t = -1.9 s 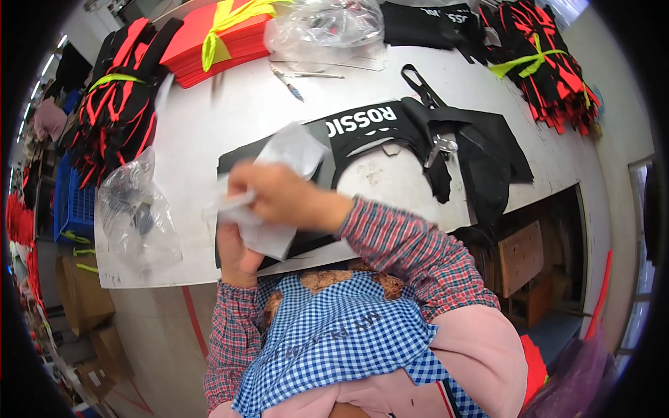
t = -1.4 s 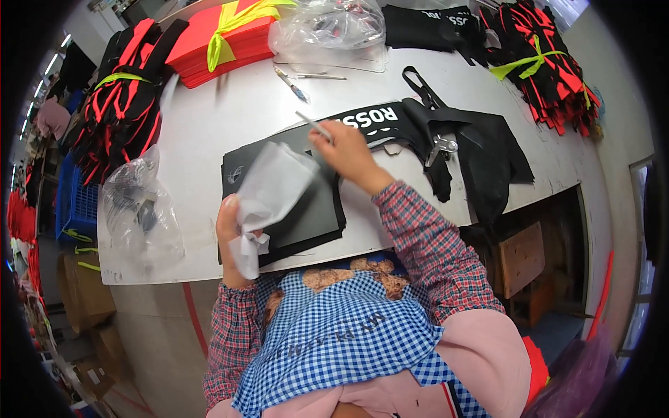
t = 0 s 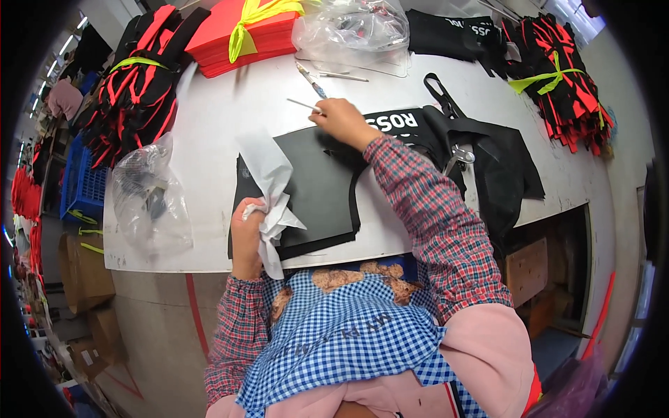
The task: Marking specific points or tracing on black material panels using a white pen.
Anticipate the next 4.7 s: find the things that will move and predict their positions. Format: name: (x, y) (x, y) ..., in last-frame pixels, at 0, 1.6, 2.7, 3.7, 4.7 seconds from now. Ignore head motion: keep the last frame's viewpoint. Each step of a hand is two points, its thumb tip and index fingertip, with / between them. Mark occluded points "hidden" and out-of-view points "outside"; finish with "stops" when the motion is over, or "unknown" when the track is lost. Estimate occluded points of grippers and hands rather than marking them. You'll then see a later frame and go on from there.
white marking pen: (305, 106) (244, 174) (407, 135) (274, 218) (319, 211)
white tissue paper: (271, 201) (273, 218) (297, 208) (261, 220) hidden
left hand: (263, 211)/(265, 202) (242, 191)/(272, 178) (284, 220)/(273, 215) (258, 210)/(268, 196) (213, 289)/(223, 294)
right hand: (309, 118)/(317, 116) (246, 181)/(248, 176) (395, 143)/(399, 152) (272, 234)/(267, 213) (303, 224)/(301, 218)

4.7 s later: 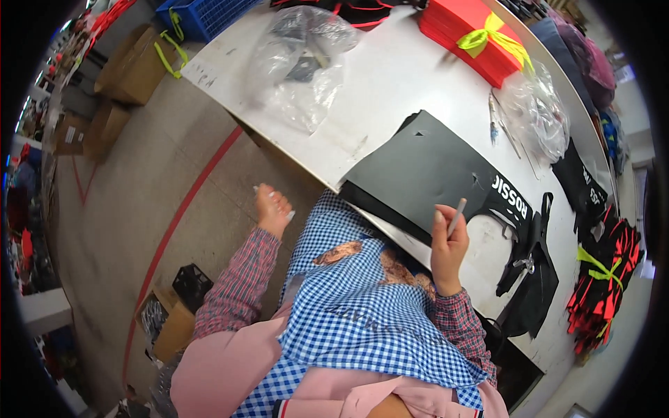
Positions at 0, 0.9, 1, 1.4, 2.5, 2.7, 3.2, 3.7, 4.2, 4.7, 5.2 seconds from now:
white marking pen: (456, 218) (471, 217) (475, 220) (485, 218) (478, 207) stops
dark gray template sheet with cutouts: (420, 178) (420, 178) (420, 178) (424, 174) (421, 177) (423, 174) (426, 173) (425, 171) (432, 174) stops
left hand: (262, 181)/(269, 193) (359, 311)/(368, 305) (369, 321)/(376, 317) (343, 315)/(348, 316) (373, 201)/(379, 167) stops
right hand: (437, 215)/(435, 209) (463, 213)/(453, 211) (467, 216)/(458, 213) (477, 216)/(468, 213) (463, 212)/(464, 216) (462, 206)/(464, 211) (464, 203)/(464, 209) (461, 204)/(462, 211) stops

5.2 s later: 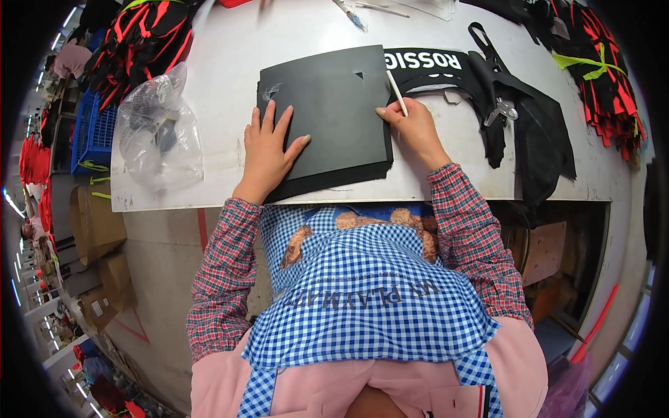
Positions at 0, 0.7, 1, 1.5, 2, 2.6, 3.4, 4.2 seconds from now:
white marking pen: (397, 94) (418, 86) (423, 75) (384, 58) (382, 60) (384, 59) (288, 68) (364, 50)
right hand: (379, 111)/(389, 118) (398, 95)/(396, 112) (403, 64)/(398, 74) (364, 59)/(370, 65) (364, 65)/(370, 69) (361, 61)/(366, 68) (269, 82)/(279, 84) (342, 60)/(339, 65)

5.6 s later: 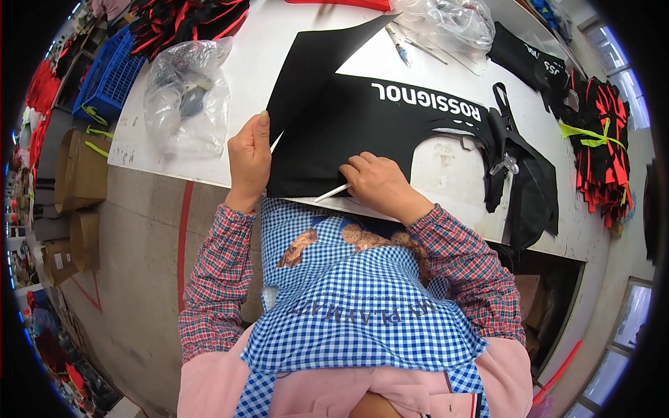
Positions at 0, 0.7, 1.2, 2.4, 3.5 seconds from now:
white marking pen: (333, 192) (576, 191) hidden (436, 124) (418, 135)
dark gray template sheet with cutouts: (308, 68) (316, 85) (353, 121) stops
black Rossignol fabric panel: (371, 127) (543, 146) (548, 173) stops
left hand: (264, 115)/(267, 135) (271, 126)/(275, 133) (326, 176)/(323, 157) (313, 174)/(306, 143) (311, 179)/(308, 144)
right hand: (351, 180)/(350, 175) (566, 183)/(565, 191) (551, 139)/(551, 137) (414, 129)/(415, 140) (402, 146)/(410, 153)

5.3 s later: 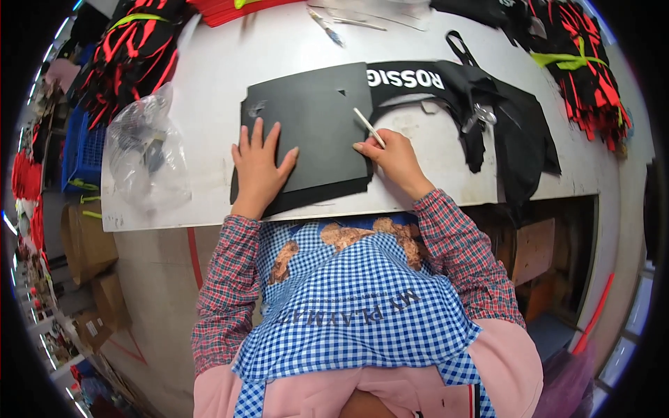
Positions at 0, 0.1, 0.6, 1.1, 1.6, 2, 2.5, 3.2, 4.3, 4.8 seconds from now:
white marking pen: (370, 129) (368, 126) (412, 109) (385, 98) (387, 96) (381, 86) (364, 88) (381, 77) (363, 83) (365, 82)
left hand: (289, 155)/(271, 128) (292, 158)/(276, 129) (305, 156)/(283, 130) (309, 152)/(288, 126) (310, 156)/(287, 128) (304, 154)/(281, 126) (305, 157)/(285, 129) (296, 162)/(278, 133) (297, 161)/(279, 134) unknown
right hand: (355, 148)/(368, 154) (357, 146)/(367, 151) (418, 88)/(404, 105) (393, 85)/(384, 89) (390, 85)/(382, 92) (382, 77)/(375, 81) (364, 74)/(357, 90) (360, 77)/(359, 87) (345, 87)/(350, 90) unknown

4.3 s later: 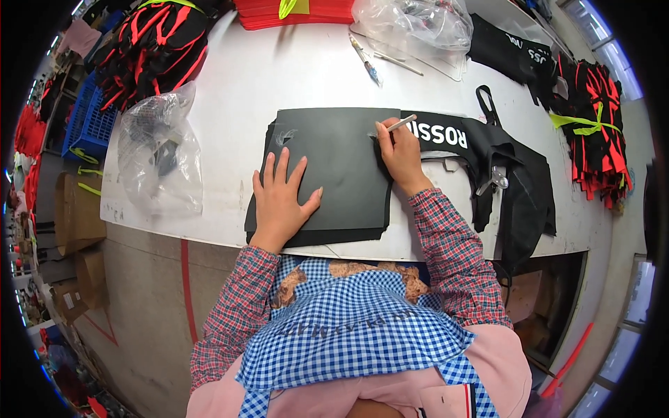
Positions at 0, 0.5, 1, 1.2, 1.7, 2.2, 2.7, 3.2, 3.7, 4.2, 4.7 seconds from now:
white marking pen: (396, 125) (398, 126) (400, 126) (398, 128) (398, 126) (316, 116) (304, 119) (305, 118) (304, 119) (341, 108) (415, 176)

